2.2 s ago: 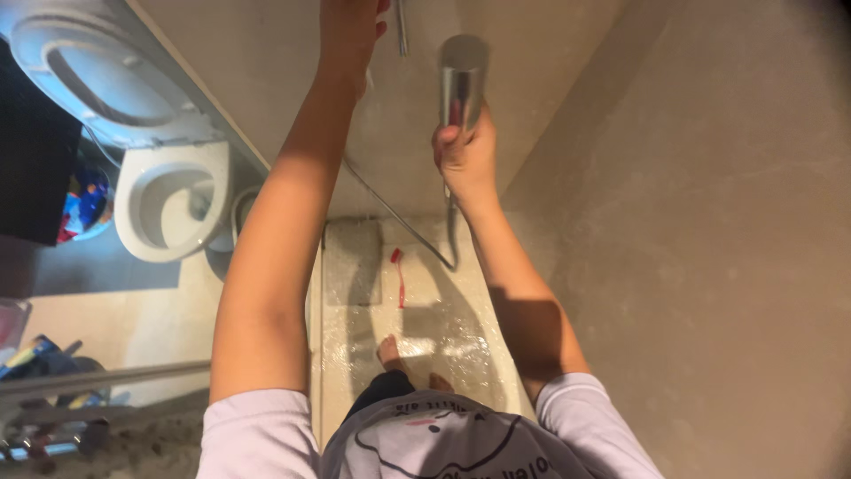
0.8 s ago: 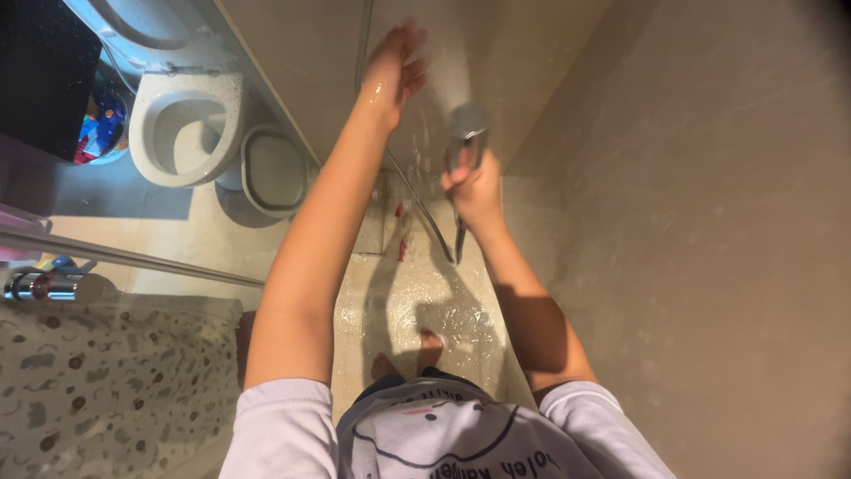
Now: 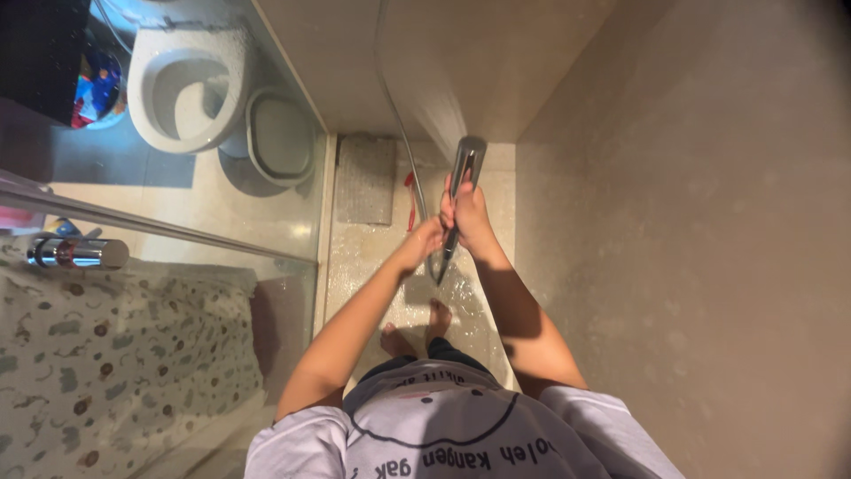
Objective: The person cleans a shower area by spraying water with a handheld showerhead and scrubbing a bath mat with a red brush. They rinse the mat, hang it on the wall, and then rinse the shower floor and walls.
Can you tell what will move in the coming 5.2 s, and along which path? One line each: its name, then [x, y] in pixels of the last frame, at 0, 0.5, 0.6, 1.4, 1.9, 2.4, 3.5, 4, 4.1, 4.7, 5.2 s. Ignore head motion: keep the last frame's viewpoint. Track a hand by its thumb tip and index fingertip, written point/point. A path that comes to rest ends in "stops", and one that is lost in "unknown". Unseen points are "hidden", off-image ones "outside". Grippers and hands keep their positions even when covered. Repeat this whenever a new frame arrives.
chrome handheld showerhead: [461, 189] [482, 215] [482, 217] [503, 197] [529, 238] [552, 234] [589, 229] [491, 219] [478, 213] [432, 222] [401, 260]
left hand: [445, 221]/[453, 228] [465, 258]/[462, 261] [466, 264]/[464, 263] [484, 248]/[482, 250] [502, 278]/[500, 267] [516, 272]/[512, 267] [530, 231]/[539, 237] [476, 134]/[481, 126] [452, 133]/[457, 123] [386, 164]/[389, 147] [384, 211]/[388, 190]
right hand: [471, 185]/[447, 188] [494, 107]/[477, 119] [500, 106]/[492, 131] [550, 139]/[536, 118] [600, 175]/[583, 155] [628, 184]/[617, 161] [581, 215]/[593, 216] [470, 220]/[485, 188] [462, 215]/[474, 182] [412, 224]/[423, 192] [385, 262]/[399, 234]

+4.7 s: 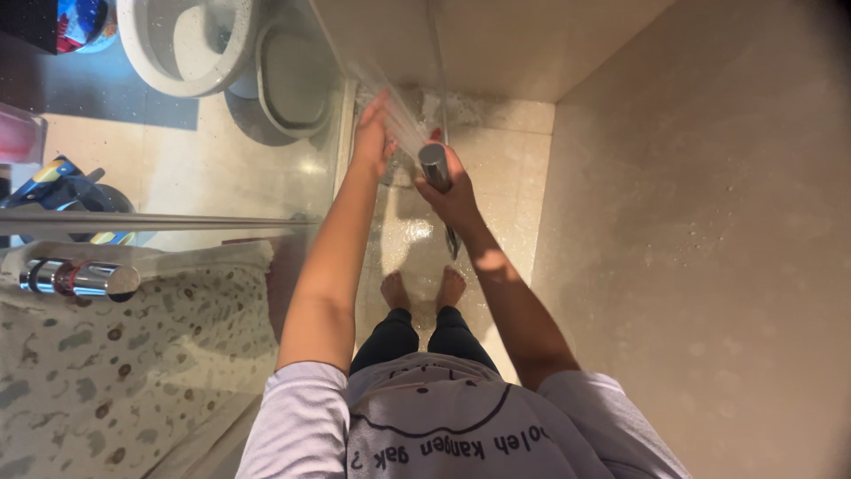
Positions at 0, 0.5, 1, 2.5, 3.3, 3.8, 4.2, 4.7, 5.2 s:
chrome handheld showerhead: [439, 181] [408, 222] [463, 246] [528, 361] [507, 413] [507, 449] [502, 472] outside outside
left hand: [384, 114]/[387, 93] [387, 166]/[389, 141] [455, 179]/[463, 167] [464, 277]/[474, 275] [463, 294]/[470, 293] [460, 294]/[464, 294] [458, 303]/[462, 302] [459, 366]/[465, 368] outside
right hand: [417, 184]/[426, 148] [391, 225]/[404, 194] [454, 228]/[480, 216] [552, 346]/[558, 352] [535, 412]/[530, 414] [536, 451]/[528, 452] outside/[524, 478] outside outside

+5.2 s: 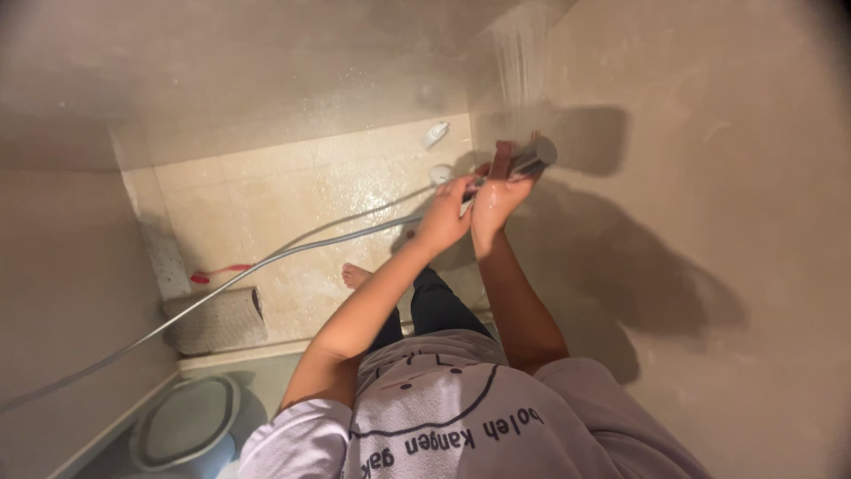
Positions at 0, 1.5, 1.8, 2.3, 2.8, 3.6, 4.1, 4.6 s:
chrome handheld showerhead: [505, 173] [465, 197] [468, 212] [490, 262] [508, 286] [529, 296] [515, 291] [482, 232]
left hand: [473, 207]/[473, 176] [449, 224]/[445, 222] [450, 236]/[441, 236] [471, 278]/[464, 273] [490, 297]/[483, 291] [511, 305]/[505, 299] [497, 303]/[487, 297] [462, 250]/[455, 248]
right hand: [502, 146]/[528, 134] [528, 159]/[517, 138] [531, 182]/[519, 164] [545, 238]/[536, 219] [561, 268]/[555, 250] [573, 293]/[570, 276] [559, 275]/[556, 263] [540, 208]/[531, 195]

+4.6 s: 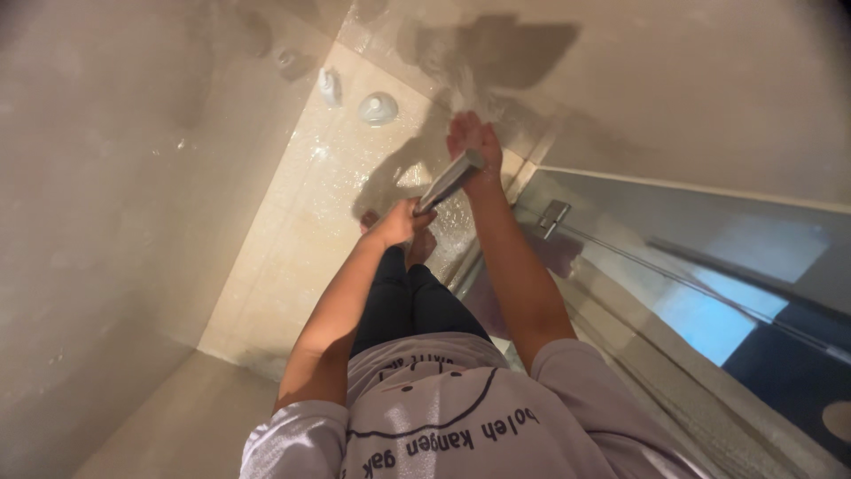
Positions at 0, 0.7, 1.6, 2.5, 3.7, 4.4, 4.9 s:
chrome handheld showerhead: [444, 185] [266, 111] [278, 32] [369, 100] [303, 196] [297, 285] [301, 277]
left hand: [433, 215]/[428, 216] [276, 151]/[273, 161] [297, 70]/[302, 85] [390, 175]/[379, 178] [383, 274]/[381, 274] [294, 279]/[293, 278] [315, 286]/[321, 281]
right hand: [493, 121]/[476, 113] [280, 28]/[255, 23] outside [341, 53]/[366, 51] [269, 191]/[284, 181] [285, 293]/[284, 281] [291, 285]/[291, 277]

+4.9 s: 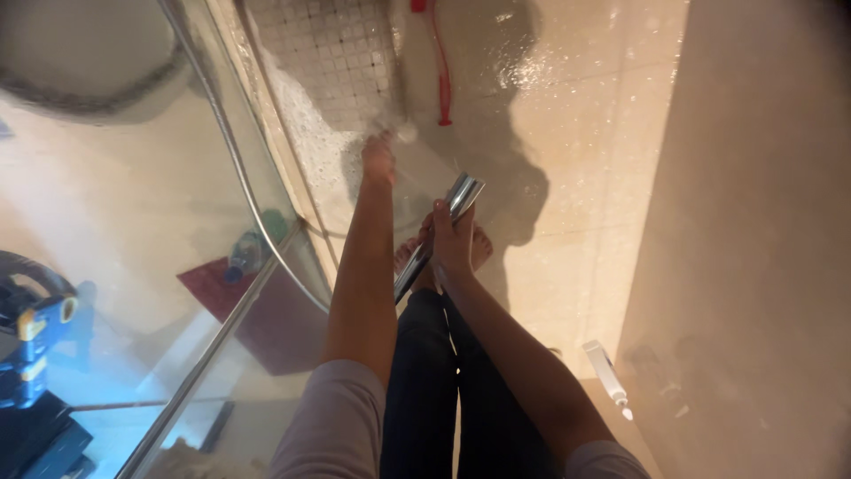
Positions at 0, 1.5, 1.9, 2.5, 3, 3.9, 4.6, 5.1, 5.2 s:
chrome handheld showerhead: [443, 222] [464, 262] [541, 298] [563, 319] [556, 345] [516, 356] [492, 340] [512, 297] [495, 293]
translucent gray bath mat: [332, 64] [386, 70] [498, 101] [489, 180] [475, 214] stops
left hand: [386, 127]/[386, 130] [374, 75]/[356, 100] [502, 142]/[483, 156] [503, 213]/[510, 202] [499, 266]/[506, 251] [482, 269]/[481, 262] [468, 266]/[468, 263] [465, 271]/[461, 268] [470, 279]/[477, 279]
right hand: [438, 203]/[447, 198] [441, 258]/[477, 239] [526, 284]/[559, 270] [560, 303]/[574, 298] [562, 327]/[568, 327] [534, 332]/[532, 342] [506, 319]/[506, 321] [526, 281]/[526, 282] [510, 277]/[509, 278]

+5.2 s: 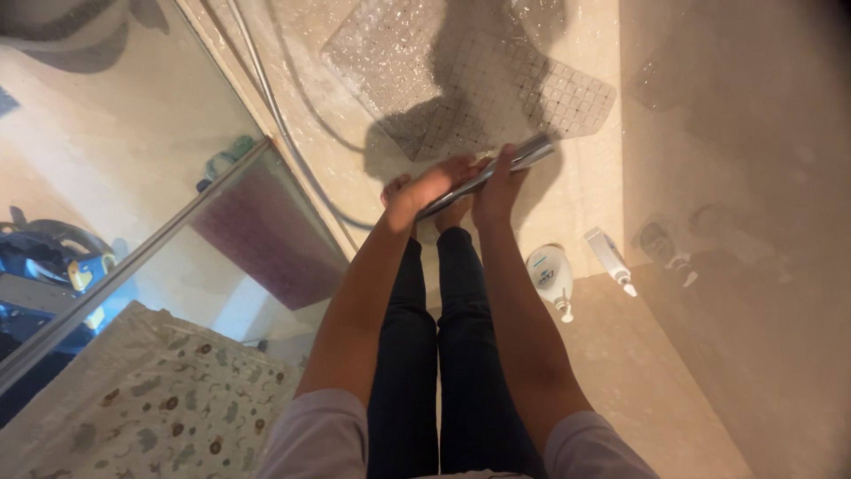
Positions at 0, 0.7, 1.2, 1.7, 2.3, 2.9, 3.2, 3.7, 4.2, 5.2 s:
chrome handheld showerhead: [495, 169] [457, 170] [469, 165] [464, 162] [472, 183] [493, 190] [507, 180] [432, 56] [410, 2] outside
translucent gray bath mat: [460, 77] [460, 77] [487, 105] [483, 98] [489, 127] [450, 52] stops
left hand: [466, 155]/[477, 155] [444, 190]/[443, 191] [452, 183]/[455, 180] [448, 181]/[451, 178] [456, 195]/[447, 193] [479, 195]/[472, 198] [493, 182]/[482, 190] [415, 77]/[408, 87] [394, 40]/[389, 38] outside
right hand: [508, 146]/[508, 148] [490, 102]/[467, 103] [484, 107]/[482, 86] [516, 131]/[521, 124] [477, 175]/[485, 165] [482, 142]/[494, 129] [474, 133]/[486, 119] outside outside outside

